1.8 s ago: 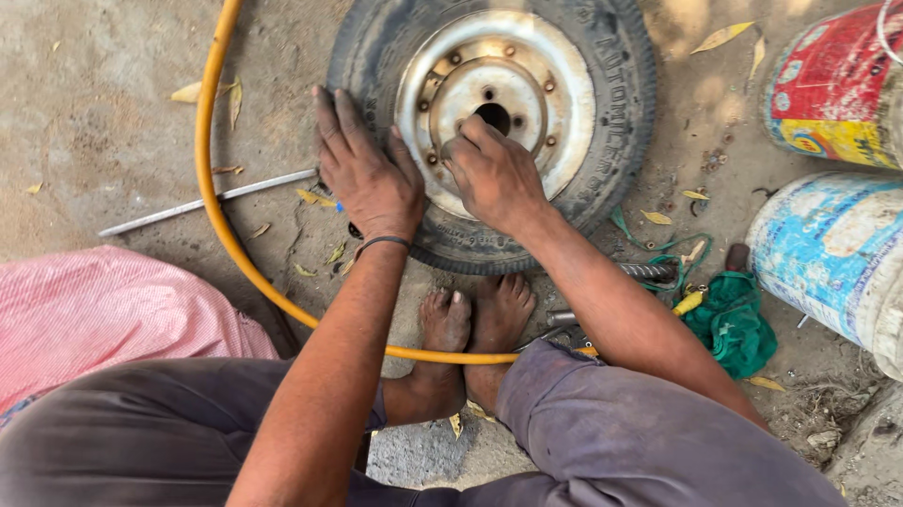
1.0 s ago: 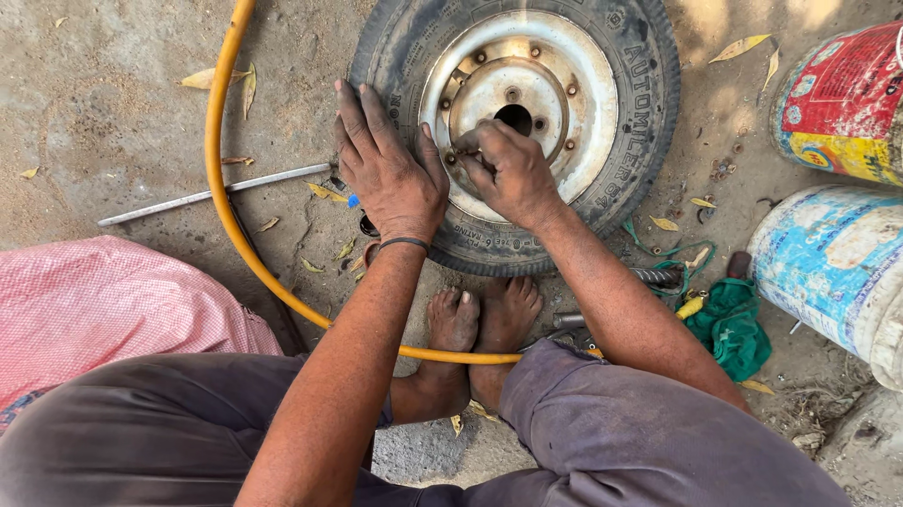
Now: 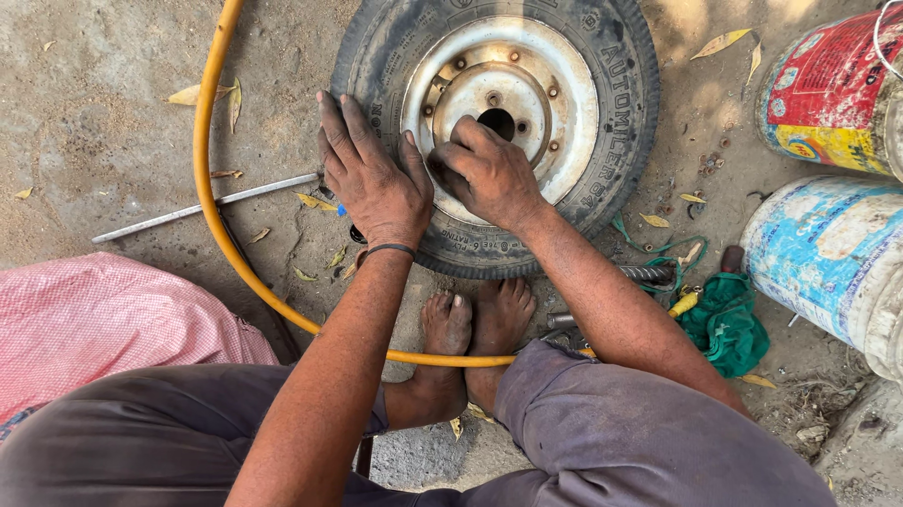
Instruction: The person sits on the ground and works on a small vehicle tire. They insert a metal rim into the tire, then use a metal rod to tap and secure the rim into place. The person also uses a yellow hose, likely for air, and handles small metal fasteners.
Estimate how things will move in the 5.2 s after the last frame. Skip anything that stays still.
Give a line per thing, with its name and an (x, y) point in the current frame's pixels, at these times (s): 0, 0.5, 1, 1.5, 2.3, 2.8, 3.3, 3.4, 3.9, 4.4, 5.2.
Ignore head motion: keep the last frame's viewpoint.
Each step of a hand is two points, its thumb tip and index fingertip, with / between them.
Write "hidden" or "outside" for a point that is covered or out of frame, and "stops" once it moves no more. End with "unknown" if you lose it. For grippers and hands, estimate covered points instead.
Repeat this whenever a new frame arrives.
small metal nut: hidden hidden hidden hidden hidden hidden hidden hidden hidden (707, 180) (530, 154)
left hand: (405, 136)/(341, 97) (406, 137)/(341, 98) (407, 139)/(341, 98) (408, 139)/(343, 98) (408, 140)/(343, 99) (408, 140)/(341, 99) (404, 144)/(341, 102) (406, 147)/(342, 106) (402, 147)/(340, 102) (423, 143)/(318, 79) (403, 95)/(337, 55)
right hand: (437, 173)/(441, 156) (434, 169)/(444, 159) (440, 173)/(441, 152) (443, 172)/(444, 153) (442, 176)/(446, 152) (442, 177)/(446, 155) (615, 160)/(619, 163) (678, 173)/(689, 178) (678, 191)/(692, 192) (687, 165)/(695, 169) (440, 137)/(442, 129)

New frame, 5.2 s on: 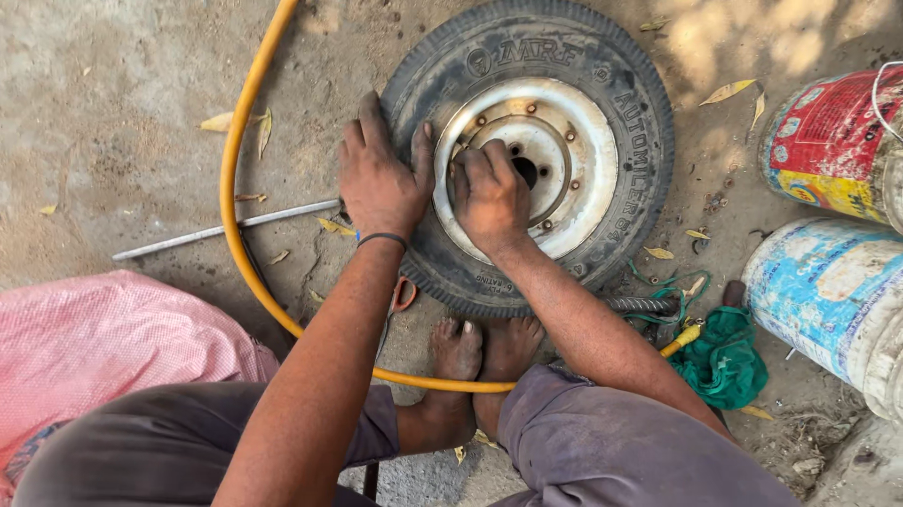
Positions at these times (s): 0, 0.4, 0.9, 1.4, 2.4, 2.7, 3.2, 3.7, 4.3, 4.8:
small metal nut: (547, 189) (454, 172) (457, 167) (455, 168) (456, 171) (457, 171) (456, 168) (456, 168) (456, 168) (466, 205)
left hand: (426, 129)/(366, 91) (427, 128)/(368, 92) (426, 130)/(368, 93) (425, 129)/(369, 94) (426, 130)/(369, 94) (427, 130)/(369, 94) (426, 130)/(370, 95) (426, 130)/(370, 94) (425, 131)/(370, 97) (448, 158)/(380, 73)
right hand: (459, 169)/(461, 162) (459, 179)/(462, 163) (455, 177)/(464, 162) (455, 178)/(463, 162) (458, 174)/(461, 161) (460, 172)/(461, 161) (456, 179)/(463, 161) (458, 181)/(464, 160) (453, 179)/(465, 166) (520, 291)/(552, 252)

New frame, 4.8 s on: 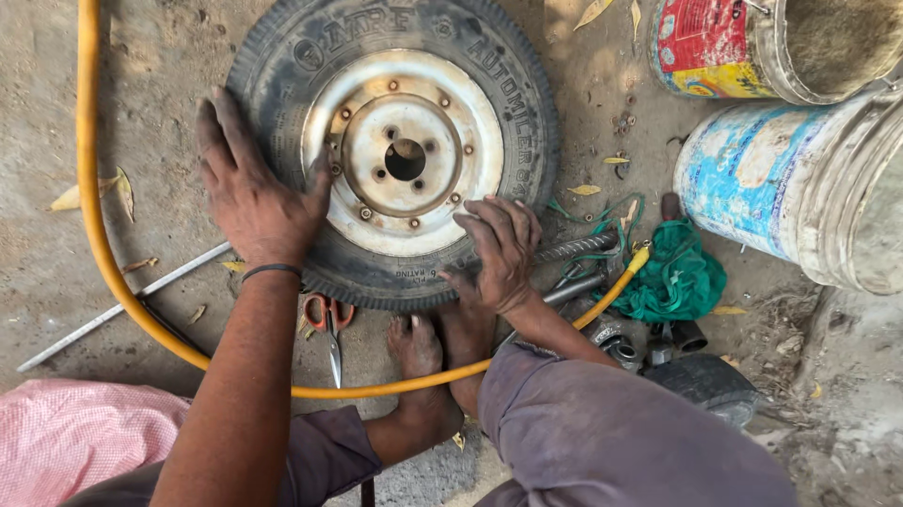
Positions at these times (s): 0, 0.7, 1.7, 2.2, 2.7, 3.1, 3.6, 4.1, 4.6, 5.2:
small tire with white metal rim: (397, 149) (350, 129) (387, 138) (392, 129) (390, 128) (391, 129) (392, 128) (392, 130) (384, 136) (372, 146)
small metal nut: hidden (602, 217) (610, 170) (488, 160) (333, 148) (323, 163) (327, 164) (326, 164) (354, 213) (354, 213)
left hand: (327, 156)/(209, 89) (304, 215)/(198, 209) (304, 153)/(179, 109) (280, 144)/(180, 112) (287, 146)/(188, 114) (287, 146)/(187, 114) (286, 146)/(189, 116) (286, 145)/(188, 117) (299, 158)/(190, 124) (311, 173)/(178, 139)
right hand: (443, 267)/(465, 219) (590, 209)/(606, 206) (595, 164)/(601, 160) (331, 170)/(326, 154) (345, 153)/(346, 135) (333, 168)/(328, 155) (339, 175)/(335, 152) (339, 178)/(333, 155) (435, 216)/(450, 199) (553, 125)/(569, 108)

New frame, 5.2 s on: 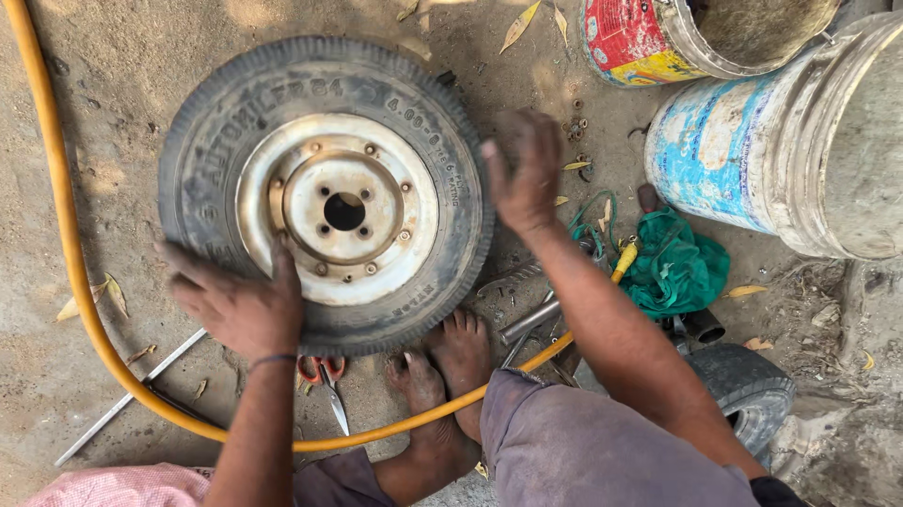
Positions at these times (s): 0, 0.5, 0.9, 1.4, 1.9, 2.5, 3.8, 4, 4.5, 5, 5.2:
small metal nut: hidden hidden (558, 169) (564, 172) (443, 178) (278, 220) (265, 239) (266, 240) (269, 238) (295, 263) (295, 263)
left hand: (280, 238)/(151, 236) (280, 247)/(154, 251) (284, 245)/(155, 251) (281, 243)/(155, 251) (246, 233)/(160, 238) stops
right hand: (494, 146)/(507, 127) (577, 157)/(585, 150) (549, 162)/(555, 156) (563, 167)/(564, 158) (448, 175)/(446, 173) (299, 210)/(315, 204) (293, 237)/(283, 226) (299, 240)/(286, 221) (298, 241)/(285, 223) (315, 247)/(309, 225) (385, 267)/(392, 249)

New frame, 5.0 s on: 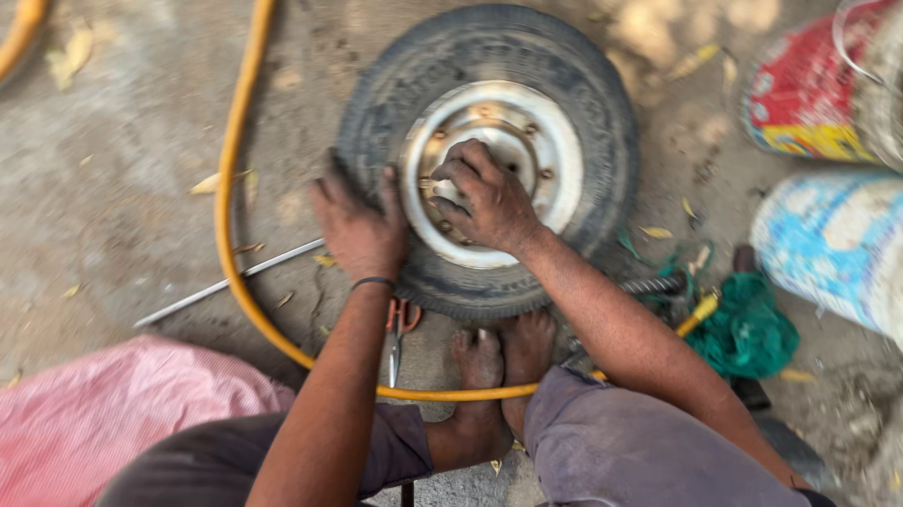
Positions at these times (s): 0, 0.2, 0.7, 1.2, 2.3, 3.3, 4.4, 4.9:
small metal nut: hidden hidden hidden (710, 168) (479, 173) (432, 178) stops
left hand: (389, 169)/(321, 151) (388, 174)/(321, 154) (422, 148)/(357, 58) (398, 191)/(322, 157) (398, 182)/(324, 152) (410, 186)/(332, 153) stops
right hand: (445, 204)/(452, 183) (502, 244)/(516, 230) (521, 257)/(531, 245) (710, 155)/(735, 150) (497, 172)/(501, 167) (432, 187)/(434, 168) (442, 200)/(440, 185) (444, 210)/(447, 199)

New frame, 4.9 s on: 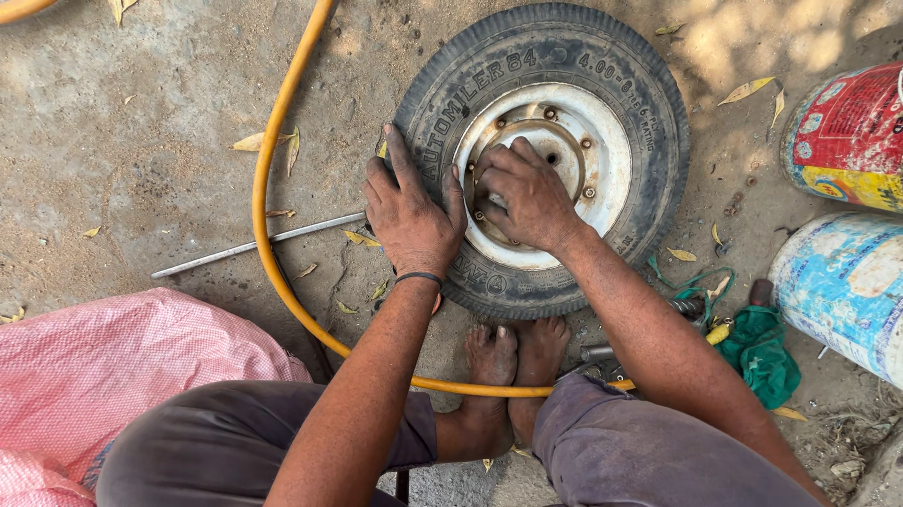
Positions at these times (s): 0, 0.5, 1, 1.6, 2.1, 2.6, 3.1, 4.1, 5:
right hand: (481, 201)/(486, 191) (475, 177)/(481, 159) stops

